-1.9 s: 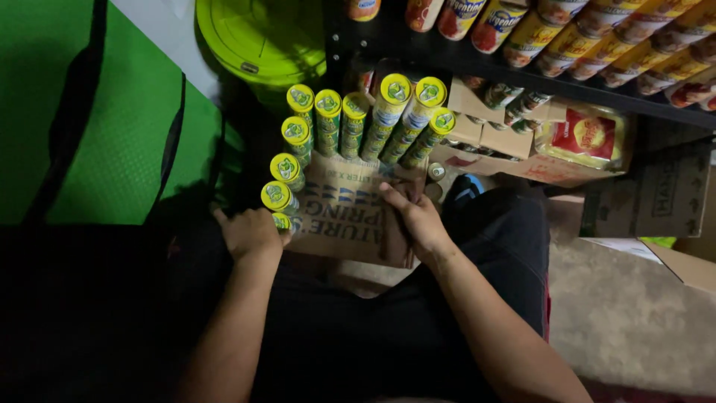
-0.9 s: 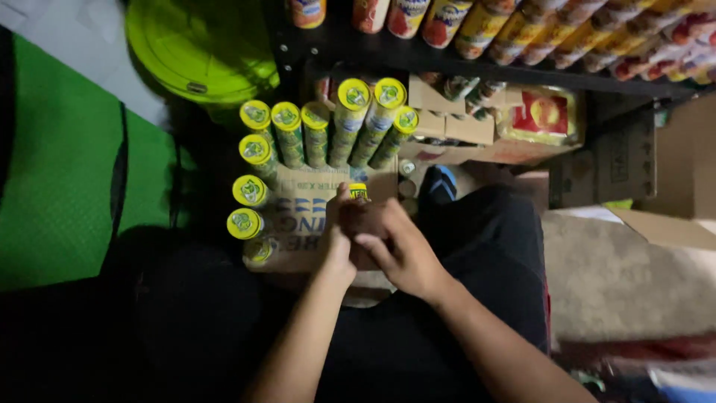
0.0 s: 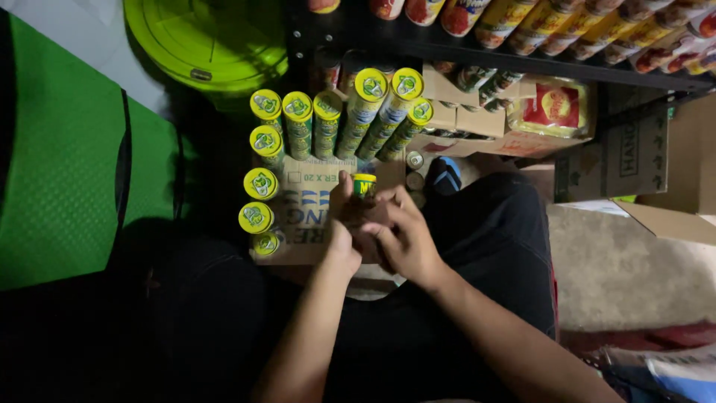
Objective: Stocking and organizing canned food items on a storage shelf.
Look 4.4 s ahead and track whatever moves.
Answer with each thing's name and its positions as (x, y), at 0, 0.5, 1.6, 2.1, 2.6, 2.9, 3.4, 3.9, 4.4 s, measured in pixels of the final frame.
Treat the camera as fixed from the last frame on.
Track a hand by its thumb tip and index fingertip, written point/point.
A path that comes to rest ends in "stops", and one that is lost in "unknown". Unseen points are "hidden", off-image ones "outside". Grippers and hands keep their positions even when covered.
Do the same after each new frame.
green and yellow Mega sardine can: (364, 190) (363, 214) (377, 215) (367, 220) (359, 213) (366, 209) (350, 187) stops
brown cleaning cloth: (367, 221) (373, 198) (402, 183) (385, 191) (379, 192) (403, 167) (384, 192) (386, 188) (392, 188)
left hand: (342, 187)/(364, 187) (348, 192)/(364, 190) (356, 185)/(382, 188) (350, 196)/(372, 194) (340, 185)/(368, 187) (342, 179)/(372, 188) (342, 184)/(362, 183) (346, 184)/(365, 178) (345, 183)/(357, 174)
right hand: (369, 220)/(372, 210) (373, 206)/(377, 198) (402, 180)/(401, 174) (392, 190)/(393, 186) (383, 192)/(387, 175) (394, 169)/(391, 162) (375, 196)/(385, 184) (386, 203)/(392, 192) (381, 193)/(386, 184)

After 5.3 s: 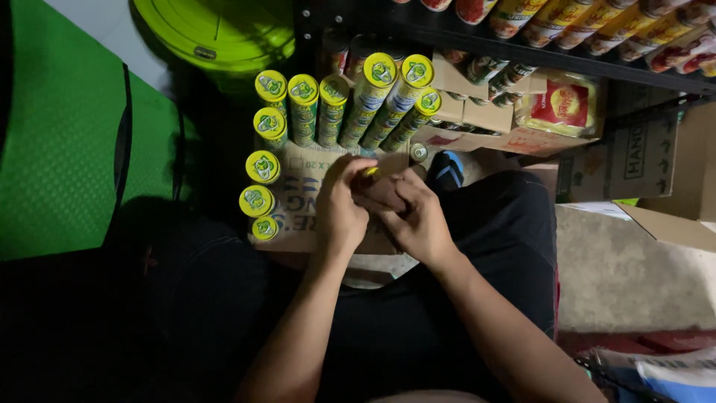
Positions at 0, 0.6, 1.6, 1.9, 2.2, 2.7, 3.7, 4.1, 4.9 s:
brown cleaning cloth: (383, 193) (396, 184) (423, 191) (422, 194) (417, 197) (413, 213) outside outside outside
left hand: (365, 198)/(369, 162) (357, 195)/(365, 167) (382, 176)/(351, 148) (365, 170)/(361, 158) (353, 166)/(366, 157) (347, 168)/(367, 165) outside outside outside
right hand: (380, 207)/(385, 192) (387, 185)/(389, 173) (414, 176)/(415, 167) (412, 182)/(424, 160) (407, 174)/(405, 168) (392, 197)/(386, 180) outside unknown

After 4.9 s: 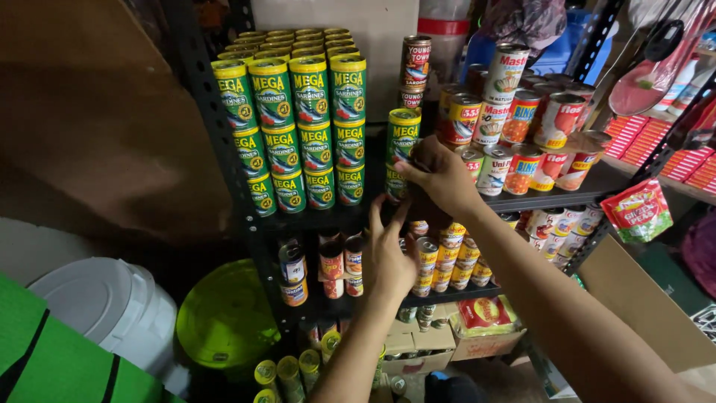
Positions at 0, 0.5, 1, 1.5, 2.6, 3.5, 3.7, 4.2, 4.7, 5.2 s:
green and yellow Mega sardine can: (403, 137) (400, 134) (401, 134) (399, 119) hidden hidden hidden hidden hidden hidden
brown cleaning cloth: (425, 190) (421, 189) (421, 184) (429, 208) outside outside (392, 387) outside outside outside
left hand: (411, 237)/(409, 197) (417, 231)/(411, 194) (413, 243)/(410, 198) (408, 281)/(403, 233) outside outside/(339, 397) outside outside outside outside
right hand: (398, 167)/(415, 161) (395, 165)/(413, 163) (396, 166)/(408, 161) (415, 179)/(430, 152) outside outside (383, 393)/(384, 381) outside outside outside

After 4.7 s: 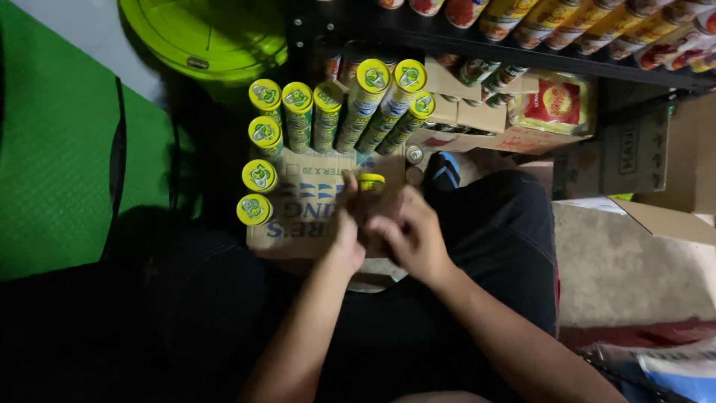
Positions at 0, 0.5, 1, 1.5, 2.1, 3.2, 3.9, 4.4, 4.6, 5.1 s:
green and yellow Mega sardine can: (370, 190) (364, 205) (373, 191) (381, 210) (358, 199) (351, 187) (346, 190) (351, 194) (345, 190) (360, 179)
brown cleaning cloth: (378, 213) (393, 213) (385, 204) (416, 176) (399, 194) (415, 190) (385, 212) (379, 214) (391, 202) (414, 204)
left hand: (349, 184)/(377, 194) (335, 177)/(372, 182) (362, 192)/(372, 187) (365, 191)/(380, 190) (335, 176)/(356, 174) (343, 174)/(359, 173) (344, 193)/(361, 188) (347, 191)/(361, 187) (346, 183)/(356, 179) (367, 192)/(358, 159)
right hand: (375, 221)/(382, 212) (385, 213)/(393, 196) (389, 201)/(397, 192) (401, 175)/(406, 166) (386, 185)/(398, 186) (405, 176)/(404, 168) (370, 208)/(389, 212) (384, 216)/(383, 192) (378, 205)/(396, 206) (402, 193)/(402, 187)

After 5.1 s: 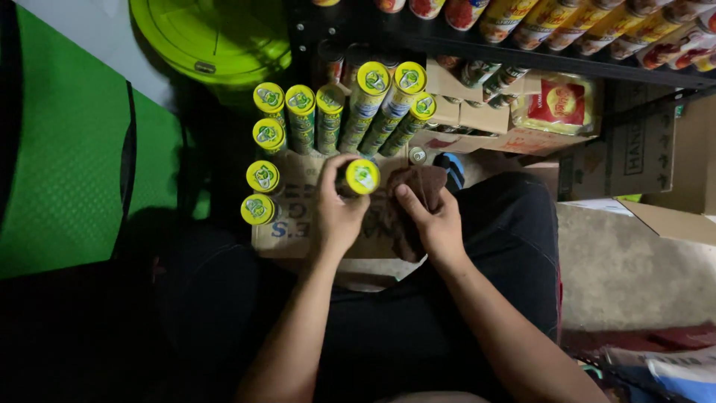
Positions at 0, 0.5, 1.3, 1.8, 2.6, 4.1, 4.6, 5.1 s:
green and yellow Mega sardine can: (358, 178) (367, 200) (365, 187) (351, 174) (375, 180) hidden hidden hidden
brown cleaning cloth: (413, 201) (401, 197) (400, 199) (415, 208) (409, 206) outside outside outside
left hand: (365, 190)/(355, 157) (359, 204)/(377, 166) (358, 200)/(369, 162) (378, 179)/(335, 160) (359, 169)/(357, 166) outside outside outside
right hand: (400, 191)/(401, 185) (385, 196)/(404, 197) (386, 196)/(398, 198) (409, 184)/(405, 176) (386, 186)/(379, 176) unknown

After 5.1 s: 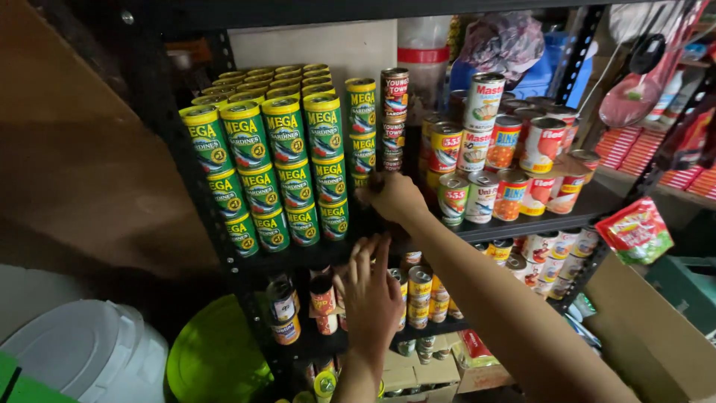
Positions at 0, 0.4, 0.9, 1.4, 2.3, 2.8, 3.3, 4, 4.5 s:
green and yellow Mega sardine can: (362, 152) (363, 153) (362, 150) (356, 149) (352, 136) (353, 136) (354, 139) stops
green and yellow Mega sardine can: (361, 106) (363, 109) (361, 106) (353, 105) (349, 96) (350, 97) (350, 100) stops
green and yellow Mega sardine can: (361, 188) (362, 185) (361, 182) (357, 179) (353, 162) stops
brown cleaning cloth: (397, 229) (386, 223) (387, 222) (382, 219) (370, 163) (374, 160) hidden hidden hidden
left hand: (390, 278)/(383, 238) (389, 275)/(384, 237) (388, 274)/(384, 235) (386, 270)/(379, 231) (393, 272)/(388, 240) (394, 273)/(388, 242) (395, 278)/(390, 249) stops
right hand: (357, 194)/(370, 184) (357, 201)/(370, 173) (358, 199)/(376, 179) (353, 194)/(368, 180) (352, 176)/(362, 168) (349, 177)/(367, 170) (344, 177)/(366, 175) (343, 179)/(367, 176) (340, 181)/(366, 178)

